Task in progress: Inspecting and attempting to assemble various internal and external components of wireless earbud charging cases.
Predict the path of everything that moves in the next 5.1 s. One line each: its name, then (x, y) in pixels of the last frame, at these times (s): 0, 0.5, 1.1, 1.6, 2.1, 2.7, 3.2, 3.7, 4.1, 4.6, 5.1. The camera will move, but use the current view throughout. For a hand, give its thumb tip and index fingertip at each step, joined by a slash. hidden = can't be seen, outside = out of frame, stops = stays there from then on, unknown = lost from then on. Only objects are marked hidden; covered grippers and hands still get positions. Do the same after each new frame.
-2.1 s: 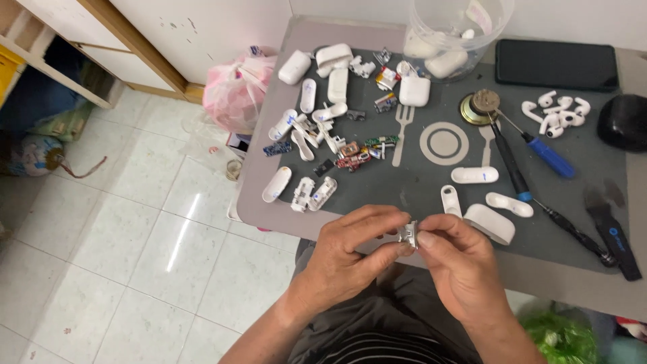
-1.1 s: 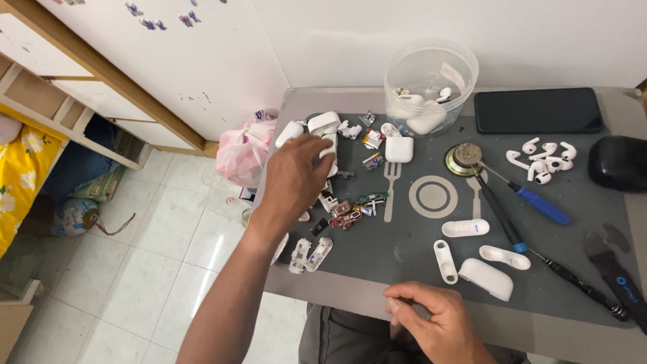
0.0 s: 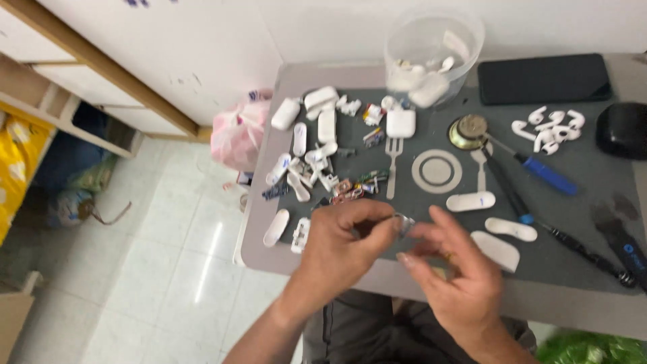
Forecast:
silver metal hinge: (403, 223) (398, 263) (395, 262) (396, 258) (400, 260) (421, 224) (428, 213) stops
left hand: (397, 221)/(395, 231) (381, 272)/(391, 246) (373, 274)/(382, 251) (377, 268)/(386, 245) (381, 258)/(394, 244) (410, 223)/(421, 223) (396, 235)/(403, 229) (407, 242)/(412, 238) stops
right hand: (405, 259)/(433, 209) (405, 276)/(410, 251) (402, 276)/(404, 250) (405, 271)/(404, 245) (413, 259)/(404, 243) (427, 343)/(411, 330) (373, 299)/(354, 264) (587, 268)/(579, 253) (591, 253)/(587, 237) (575, 250)/(570, 235) (573, 247)/(568, 234)

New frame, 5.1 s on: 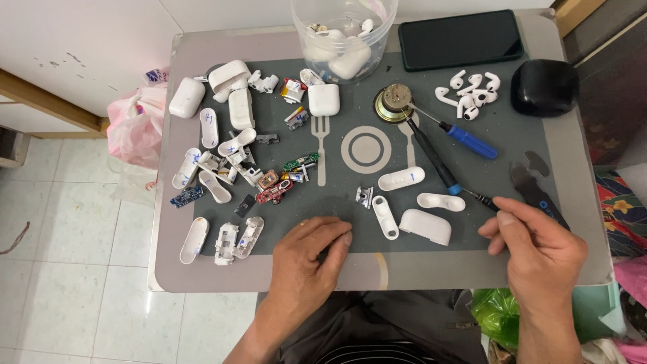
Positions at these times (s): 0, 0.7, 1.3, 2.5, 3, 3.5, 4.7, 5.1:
right hand: (503, 212)/(498, 199) (508, 215)/(507, 193) (506, 209)/(501, 194) (516, 208)/(513, 191) (517, 201)/(509, 187) (509, 209)/(506, 189) stops

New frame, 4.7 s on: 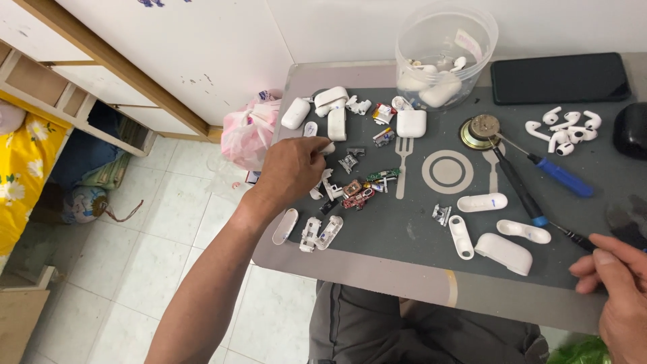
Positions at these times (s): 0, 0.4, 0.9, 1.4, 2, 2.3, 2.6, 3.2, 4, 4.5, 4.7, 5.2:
green circuit board with battery: (382, 175) (382, 175) (382, 175) (382, 175) (382, 175) (386, 170) (376, 158) (365, 159) (365, 168) stops
red circuit board: (357, 198) (357, 198) (352, 188) (331, 174) (338, 183) (341, 188) (344, 192) stops
left hand: (311, 156)/(311, 164) (349, 187)/(348, 174) (341, 191)/(352, 190) (322, 175)/(328, 171) (369, 179)/(362, 190) (377, 173)/(382, 171) (369, 160)/(376, 152) (352, 158)/(366, 148) (305, 144)/(310, 134) (298, 112)/(301, 93) (298, 114)/(299, 93) (291, 127)/(290, 108)
right hand: (600, 253)/(597, 233) (601, 255)/(598, 235) (603, 255)/(601, 234) (606, 254)/(603, 235) (609, 251)/(604, 234) (604, 253)/(604, 231) (603, 252)/(596, 235) (605, 250)/(601, 232) (608, 251)/(604, 233) (608, 250)/(602, 233) (608, 253)/(604, 235) (610, 251)/(610, 234)

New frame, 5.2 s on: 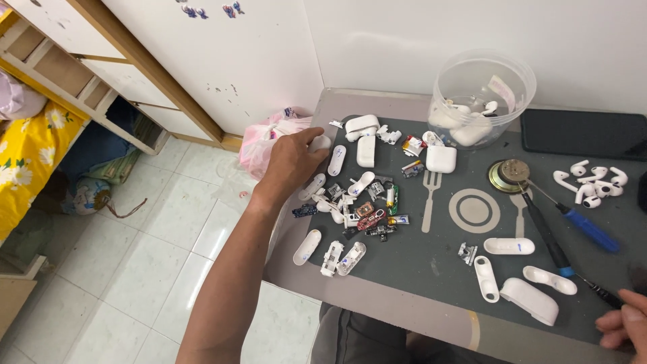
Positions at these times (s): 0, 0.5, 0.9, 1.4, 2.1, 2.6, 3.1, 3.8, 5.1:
hollow white case shell: (366, 151) (366, 151) (366, 151) (395, 148) stops
white earbud tray with blue mark: (361, 183) (361, 183) (361, 183) (361, 183) (361, 183) (363, 173) (384, 166) hidden (373, 164)
dark gray hinge piece: (384, 179) (384, 179) (384, 179) (384, 179) (384, 179) (384, 179) (372, 171) hidden hidden
left hand: (321, 149)/(321, 130) (325, 135)/(330, 131) (359, 146)/(348, 140) (376, 147)/(371, 148) (369, 170)/(358, 175) (355, 180)/(361, 170) (365, 167)/(367, 180) (371, 182)/(380, 170) (297, 234)/(293, 221)

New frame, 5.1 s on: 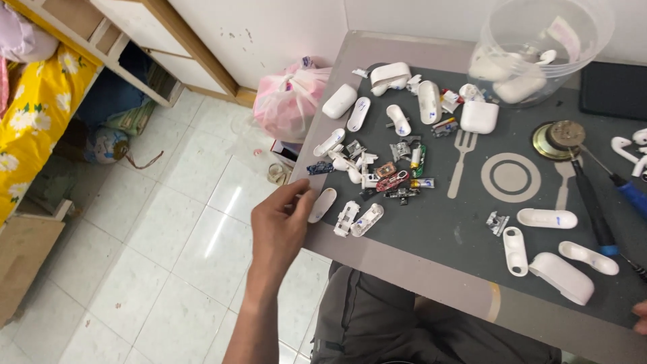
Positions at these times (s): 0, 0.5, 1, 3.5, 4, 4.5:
white plastic inner frame: (367, 171) (363, 177) (368, 165) (370, 163) (382, 174) (379, 175)
left hand: (310, 191)/(307, 178) (334, 179)/(344, 163) (350, 186)/(354, 159) (387, 172)/(378, 147) (393, 175)/(390, 152) (398, 182)/(393, 177)

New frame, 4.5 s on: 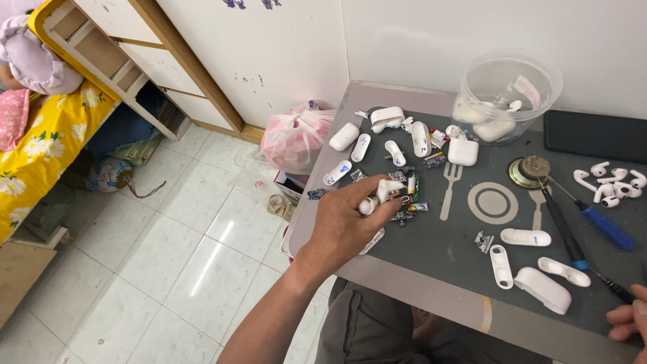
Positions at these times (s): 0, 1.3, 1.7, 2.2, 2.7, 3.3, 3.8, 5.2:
white plastic inner frame: (382, 194) (401, 228) (393, 229) (399, 228) (413, 227) (352, 165) (370, 170) (370, 170)
plain white earbud tray: hidden hidden hidden hidden hidden hidden (360, 211) (387, 228)
small white insert with blue mark: hidden (366, 252) (359, 254) (363, 252) (366, 257) (365, 220) (365, 192) (410, 239)
left hand: (398, 200)/(394, 196) (406, 214)/(419, 230) (400, 215)/(410, 229) (402, 209)/(413, 227) (404, 209)/(400, 233) (370, 164)/(370, 167) (359, 158)/(387, 152) (380, 186)/(418, 179)

